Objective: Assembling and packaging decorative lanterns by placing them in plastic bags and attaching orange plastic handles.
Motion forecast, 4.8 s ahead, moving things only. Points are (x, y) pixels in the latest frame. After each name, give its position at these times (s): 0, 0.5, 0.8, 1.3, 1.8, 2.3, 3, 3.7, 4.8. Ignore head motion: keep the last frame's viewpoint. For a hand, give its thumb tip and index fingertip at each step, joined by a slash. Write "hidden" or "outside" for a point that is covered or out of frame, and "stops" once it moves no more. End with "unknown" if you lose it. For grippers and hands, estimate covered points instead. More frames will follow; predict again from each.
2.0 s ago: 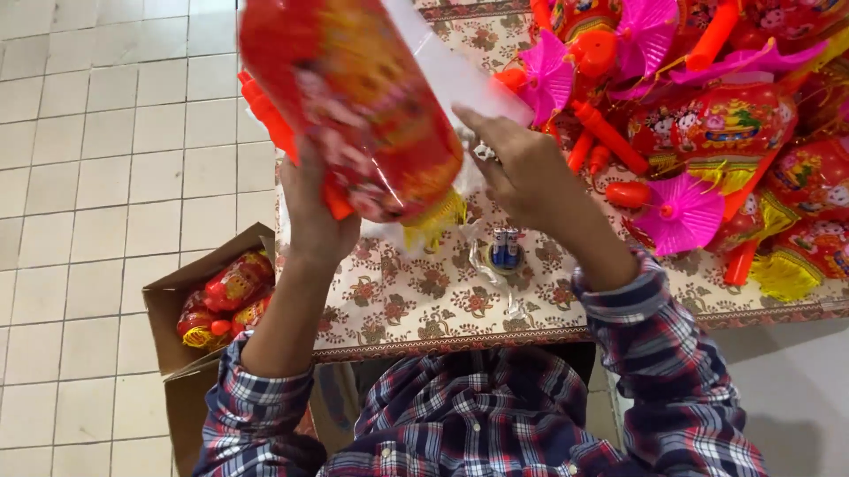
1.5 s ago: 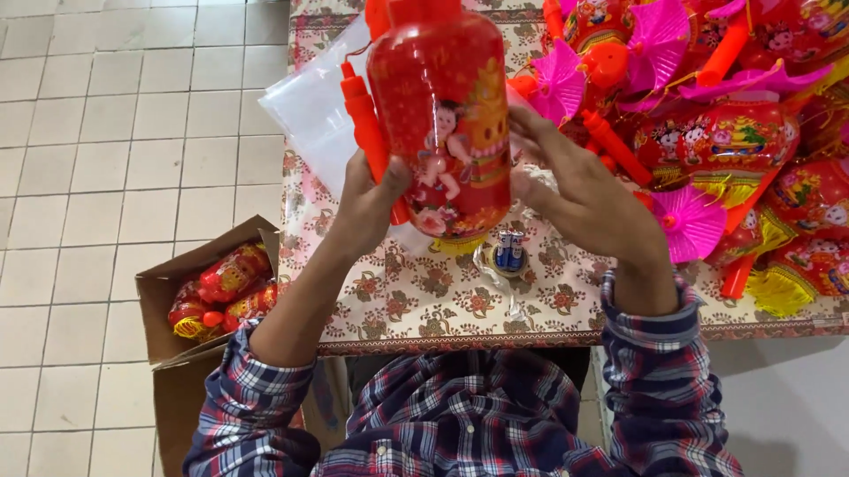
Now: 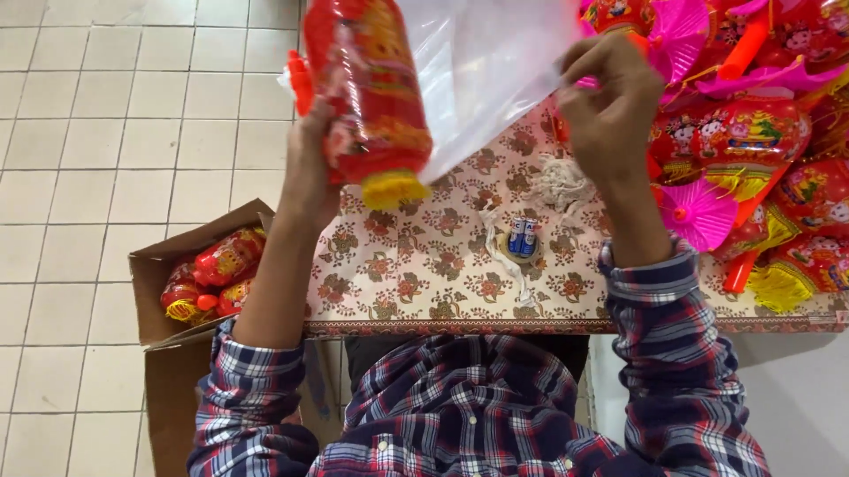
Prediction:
red lantern with orange handle: (369, 86) (385, 99) (327, 109) (321, 290) (390, 286) (422, 229) (439, 144) (445, 99) (518, 69)
clear plastic bag: (484, 73) (576, 111) (519, 103) (449, 95) (460, 82) (439, 75) (427, 90) (437, 108) (484, 106)
left hand: (328, 101)/(360, 98) (352, 126)/(372, 117) (286, 132)/(337, 116) (292, 293)/(325, 251) (377, 273)/(404, 220) (388, 215)/(388, 170) (374, 213)/(375, 128) (379, 176)/(362, 118) (404, 155)/(419, 129)
right hand: (570, 85)/(566, 83) (613, 37)/outside unknown

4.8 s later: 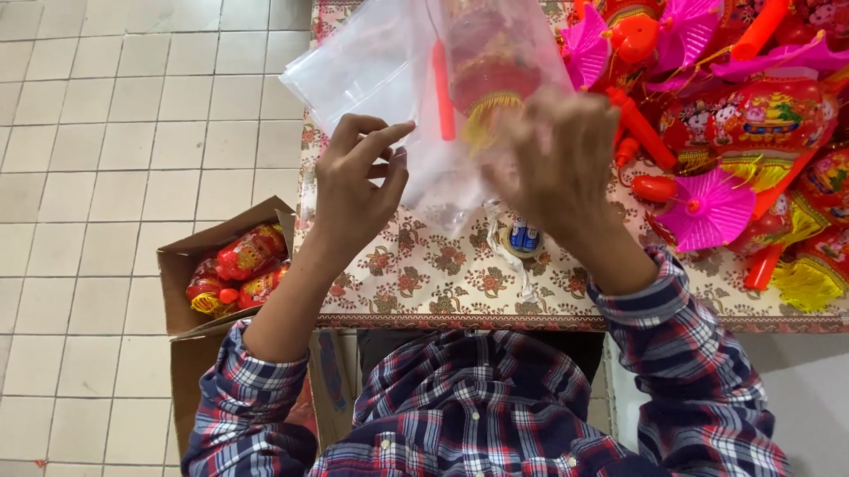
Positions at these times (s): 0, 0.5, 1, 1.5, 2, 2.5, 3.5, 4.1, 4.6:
red lantern with orange handle: (491, 60) (487, 50) (481, 42) (479, 78) stops
clear plastic bag: (478, 99) (484, 105) (465, 102) (422, 111) (421, 102) (427, 109) (435, 105) (433, 105) (448, 100)
left hand: (398, 152)/(411, 125) (414, 184)/(431, 171) (410, 221)/(415, 177) (328, 145)/(367, 113) (360, 166)/(383, 153) (364, 183)/(373, 166) (348, 131)/(341, 130) (352, 148)/(313, 92) (378, 179)/(388, 157)
right hand: (498, 133)/(507, 124) (476, 178)/(488, 178) (515, 229)/(502, 229) (510, 147)/(479, 113) (503, 166)/(501, 154) (530, 143)/(538, 126) (528, 120)/(528, 155) (514, 136)/(515, 152) (524, 127)/(536, 105)

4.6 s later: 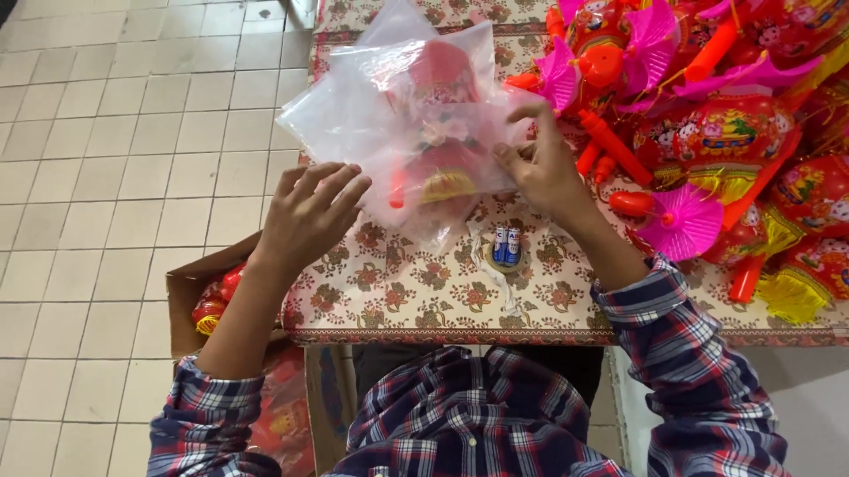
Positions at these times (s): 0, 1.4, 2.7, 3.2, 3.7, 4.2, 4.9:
red lantern with orange handle: (438, 119) (426, 174) (198, 446) (260, 458) (244, 461) (276, 458) (276, 458)
clear plastic bag: (424, 126) (421, 184) (212, 444) (272, 463) (267, 458) (285, 455) (285, 455)
red lantern with yellow tassel: (242, 282) (242, 282) (242, 282) (242, 282) (242, 282) (241, 280) (156, 278)
left hand: (362, 199)/(370, 179) (222, 143)/(228, 100) outside outside (230, 419)/(229, 433) (244, 302)/(203, 278) (145, 305)/(131, 292)
right hand: (496, 149)/(507, 128) (494, 43)/(498, 56) (185, 425)/(170, 415) (241, 447)/(224, 440) (223, 377)/(217, 378) (263, 280)/(271, 268) (246, 302)/(237, 274)

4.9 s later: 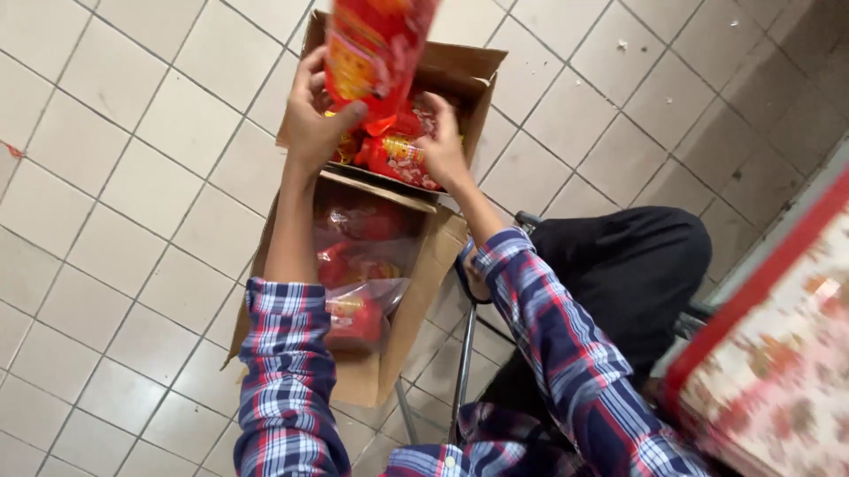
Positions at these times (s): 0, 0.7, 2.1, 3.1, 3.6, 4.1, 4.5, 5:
red lantern with yellow tassel: (378, 50) hidden outside stops
orange plastic handle tube: hidden (577, 450) outside outside outside outside outside outside
right hand: (419, 143)/(431, 96) outside/(545, 425) outside outside outside outside outside outside

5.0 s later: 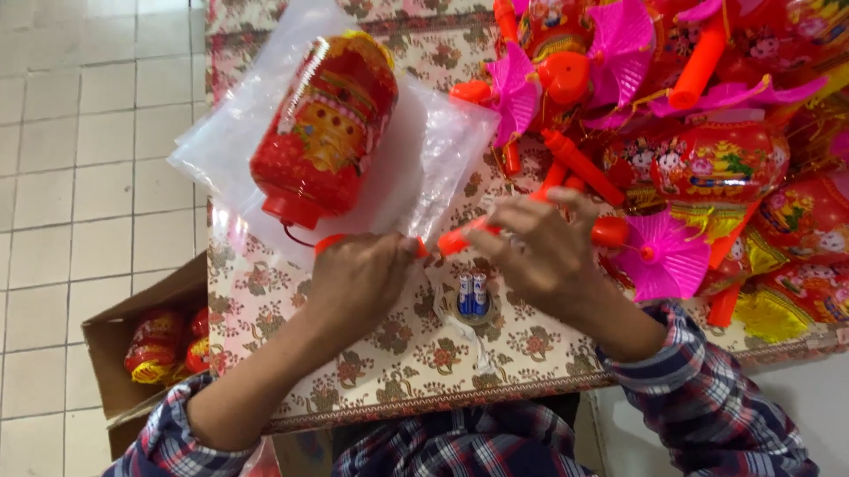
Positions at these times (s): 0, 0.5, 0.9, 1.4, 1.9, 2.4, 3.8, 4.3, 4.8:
orange plastic handle tube: (478, 232) (451, 272) (366, 265) (431, 256) (446, 277) (452, 283) (495, 254) (471, 264) (475, 273)
blue and white battery: (464, 294) (464, 294) (467, 287) (504, 237) (479, 274) hidden hidden hidden hidden
blue and white battery: (479, 294) (479, 294) (480, 288) (507, 263) (506, 272) (505, 281) hidden hidden hidden
left hand: (417, 251)/(401, 263) (464, 286)/(466, 234) (366, 295)/(391, 259) (449, 267)/(453, 232) (466, 293)/(472, 259) (468, 293)/(477, 264) (438, 295)/(430, 258) (440, 282)/(434, 255) (448, 287)/(446, 264)
right hand: (482, 233)/(468, 235) (459, 263)/(460, 255) (450, 299)/(456, 262) (504, 241)/(501, 221) (472, 285)/(471, 261) (497, 301)/(533, 292) (511, 266)/(491, 263) (472, 272)/(474, 243) (476, 273)/(465, 253)

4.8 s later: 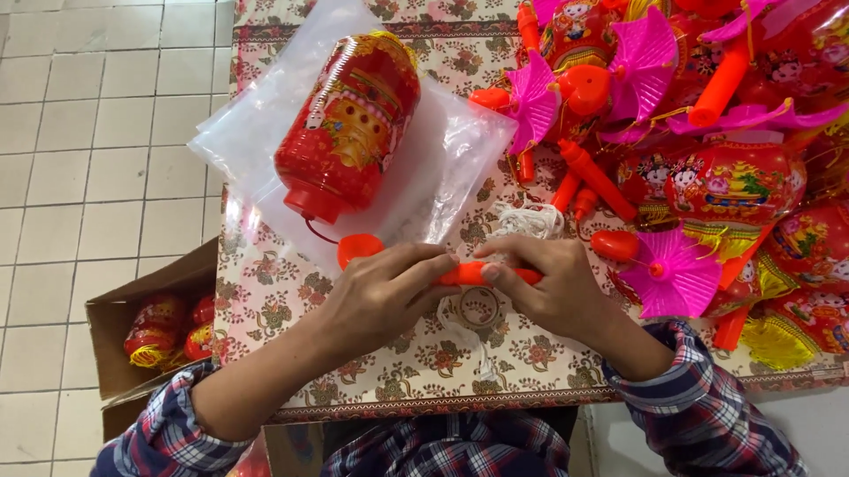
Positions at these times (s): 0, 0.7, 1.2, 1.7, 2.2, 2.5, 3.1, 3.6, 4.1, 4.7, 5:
orange plastic handle tube: (484, 274) (491, 275) (499, 269) (490, 274) (489, 271) (481, 261) (471, 272) (475, 278) (473, 287) (474, 284) (493, 280)
left hand: (456, 287)/(456, 263) (454, 285)/(458, 268) (452, 281)/(457, 262) (453, 279)/(456, 263) (451, 277)/(453, 254) (450, 276)/(447, 249) (453, 283)/(451, 261) (449, 286)/(454, 265) (440, 289)/(456, 273) (454, 290)/(457, 271) (428, 249)/(431, 200)
right hand: (485, 275)/(475, 254) (489, 266)/(487, 264) (487, 277)/(486, 256) (500, 255)/(484, 257) (506, 252)/(494, 248) (476, 269)/(481, 246) (483, 273)/(476, 266) (489, 262)/(490, 291) (469, 291)/(481, 322) (486, 272)/(468, 291) (486, 280)/(481, 272)

